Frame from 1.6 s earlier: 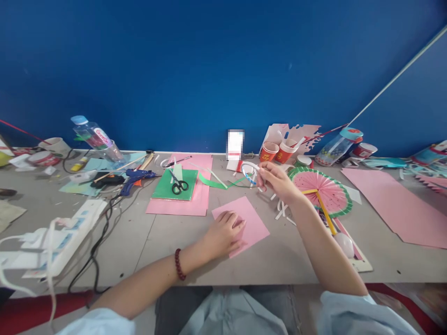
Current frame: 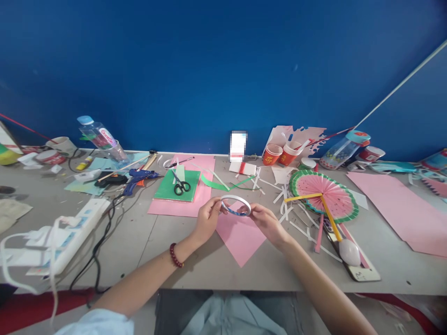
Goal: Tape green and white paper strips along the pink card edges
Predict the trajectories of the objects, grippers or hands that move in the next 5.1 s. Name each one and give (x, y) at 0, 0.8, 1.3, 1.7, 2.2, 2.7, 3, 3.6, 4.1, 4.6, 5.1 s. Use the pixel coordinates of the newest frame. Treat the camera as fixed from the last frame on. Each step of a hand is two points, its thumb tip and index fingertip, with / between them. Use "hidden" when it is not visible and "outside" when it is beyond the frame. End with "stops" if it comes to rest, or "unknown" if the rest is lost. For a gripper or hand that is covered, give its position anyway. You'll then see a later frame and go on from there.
small square pink card: (241, 233) (241, 233) (241, 233) (241, 233) (241, 233) (241, 233) (241, 233) (246, 230) (250, 227) (255, 232) (256, 232)
thin white tape roll: (235, 206) (242, 206) (245, 204) (253, 203) (245, 206) (249, 205) (248, 206) (251, 204) (273, 206) (267, 208) (263, 212)
left hand: (221, 202)/(227, 202) (232, 217)/(240, 205) (232, 216)/(235, 215) (231, 218)/(235, 219) (226, 206)/(227, 207) (226, 210)/(229, 210) (225, 209)/(227, 207) (228, 212)/(228, 198) (240, 238)/(244, 226) (237, 224)/(239, 213) (235, 221)/(235, 214)
right hand: (252, 211)/(243, 212) (239, 221)/(235, 217) (242, 218)/(237, 214) (245, 213)/(250, 207) (243, 217)/(238, 211) (247, 212)/(246, 212) (249, 212)/(245, 207) (252, 209)/(251, 207) (274, 198)/(274, 200) (262, 200)/(261, 202) (258, 203)/(260, 205)

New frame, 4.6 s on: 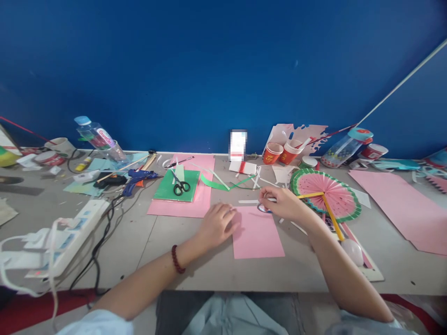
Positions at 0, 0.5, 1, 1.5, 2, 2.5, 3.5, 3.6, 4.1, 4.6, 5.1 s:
small square pink card: (256, 232) (256, 232) (254, 239) stops
thin white tape roll: (267, 207) (263, 212) (257, 214) (252, 203) (249, 195) (254, 200) (270, 209) (274, 216) (274, 228) (269, 230) (270, 231)
left hand: (237, 224)/(239, 213) (235, 221)/(235, 214) (235, 215)/(235, 207) (227, 205)/(227, 211) (226, 210)/(229, 212) (226, 205)/(228, 199) (237, 224)/(239, 217) (237, 224)/(238, 216) (240, 229)/(240, 220) (241, 226)/(244, 224) (239, 224)/(239, 226)
right hand: (262, 200)/(261, 202) (258, 202)/(260, 205) (253, 205)/(255, 206) (249, 205)/(245, 203) (246, 202)/(240, 198) (246, 200)/(244, 203) (264, 220)/(259, 218) (266, 230)/(261, 226) (266, 240)/(259, 234) (263, 246)/(255, 245) (260, 239)/(254, 234)

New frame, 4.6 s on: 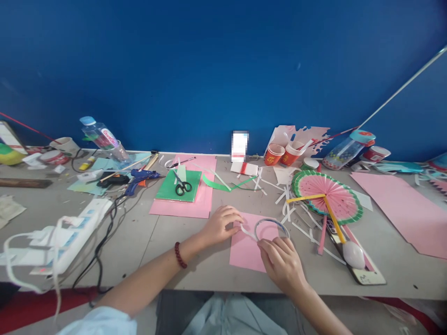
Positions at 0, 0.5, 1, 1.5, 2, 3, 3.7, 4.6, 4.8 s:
small square pink card: (256, 241) (258, 240) (258, 240) (259, 246) (258, 254) stops
thin white tape roll: (271, 232) (272, 233) (272, 230) (273, 224) hidden hidden hidden (272, 217) (272, 217)
left hand: (243, 227)/(245, 225) (241, 224)/(240, 227) (243, 225)/(242, 226) (247, 242)/(247, 232) (246, 261)/(250, 248) (246, 251)/(249, 237) (246, 253)/(248, 237) stops
right hand: (265, 247)/(257, 246) (262, 240)/(255, 235) (255, 229)/(253, 231) (260, 224)/(257, 225) (255, 224)/(256, 228) (252, 221)/(253, 227) stops

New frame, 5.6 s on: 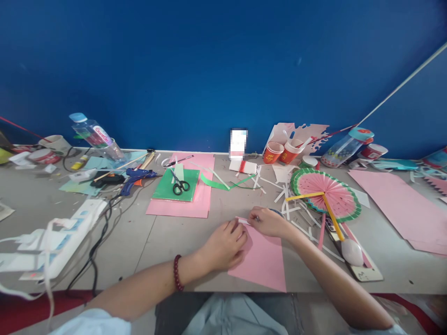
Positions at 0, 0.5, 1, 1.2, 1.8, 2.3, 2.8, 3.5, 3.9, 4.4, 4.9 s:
thin white tape roll: (272, 216) (274, 218) (276, 218) (275, 218) (277, 219) (279, 220) (282, 220) (282, 219) (280, 218) (278, 217) hidden
left hand: (244, 252)/(245, 235) (244, 252)/(244, 235) (245, 252)/(244, 234) (245, 252)/(245, 233) (246, 253)/(246, 230) (246, 252)/(248, 230) (246, 251)/(249, 231) (248, 251)/(249, 227) stops
right hand: (250, 219)/(251, 224) (253, 217)/(253, 224) (252, 217)/(253, 222) (252, 217)/(253, 222) (253, 217)/(253, 220) (253, 219)/(255, 220) (252, 220)/(255, 218) (252, 219)/(261, 215) (259, 222)/(267, 221) stops

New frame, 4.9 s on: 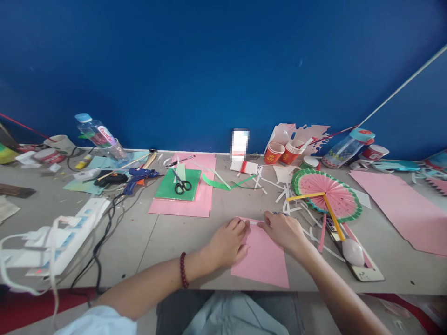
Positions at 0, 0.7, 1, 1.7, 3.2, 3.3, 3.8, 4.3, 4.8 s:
small square pink card: (259, 251) (260, 251) (260, 251) (259, 251) (253, 248) stops
left hand: (249, 248)/(251, 224) (248, 247)/(253, 223) (248, 246)/(253, 224) (249, 246)/(253, 225) (245, 240)/(252, 225) (245, 239)/(252, 225) (243, 240)/(252, 225) (245, 241)/(253, 227) (246, 241)/(249, 232)
right hand: (262, 222)/(268, 224) (260, 223)/(266, 220) (260, 223)/(267, 220) (260, 223)/(269, 220) (256, 220)/(266, 220) (256, 220)/(267, 220) (255, 219)/(269, 218) (256, 219)/(270, 215) (263, 223)/(269, 224)

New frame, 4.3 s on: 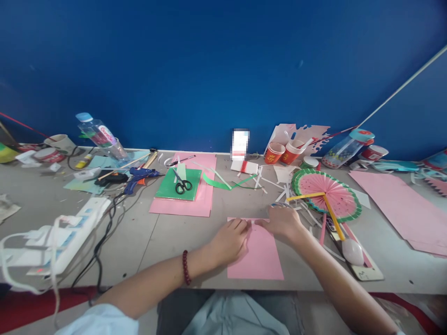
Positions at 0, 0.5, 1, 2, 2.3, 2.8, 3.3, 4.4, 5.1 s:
small square pink card: (254, 248) (251, 249) (250, 249) (251, 249) (250, 250) (250, 249) (251, 250) (239, 253) (233, 249)
thin white tape roll: (279, 208) (275, 212) (278, 212) (277, 211) (278, 211) (278, 212) (277, 211) (258, 204) (253, 204)
left hand: (246, 240)/(254, 226) (246, 240)/(250, 232) (248, 241)/(255, 224) (249, 242)/(252, 229) (248, 247)/(258, 237) (252, 248)/(258, 230) (253, 248)/(259, 230) (253, 220)/(245, 228) (250, 216)/(246, 219)
right hand: (256, 219)/(270, 215) (264, 222)/(270, 224) (265, 221)/(272, 220) (266, 220)/(271, 219) (266, 220)/(271, 220) (267, 221)/(271, 220) (266, 220)/(273, 223) (254, 214)/(251, 213) (252, 212)/(249, 217)

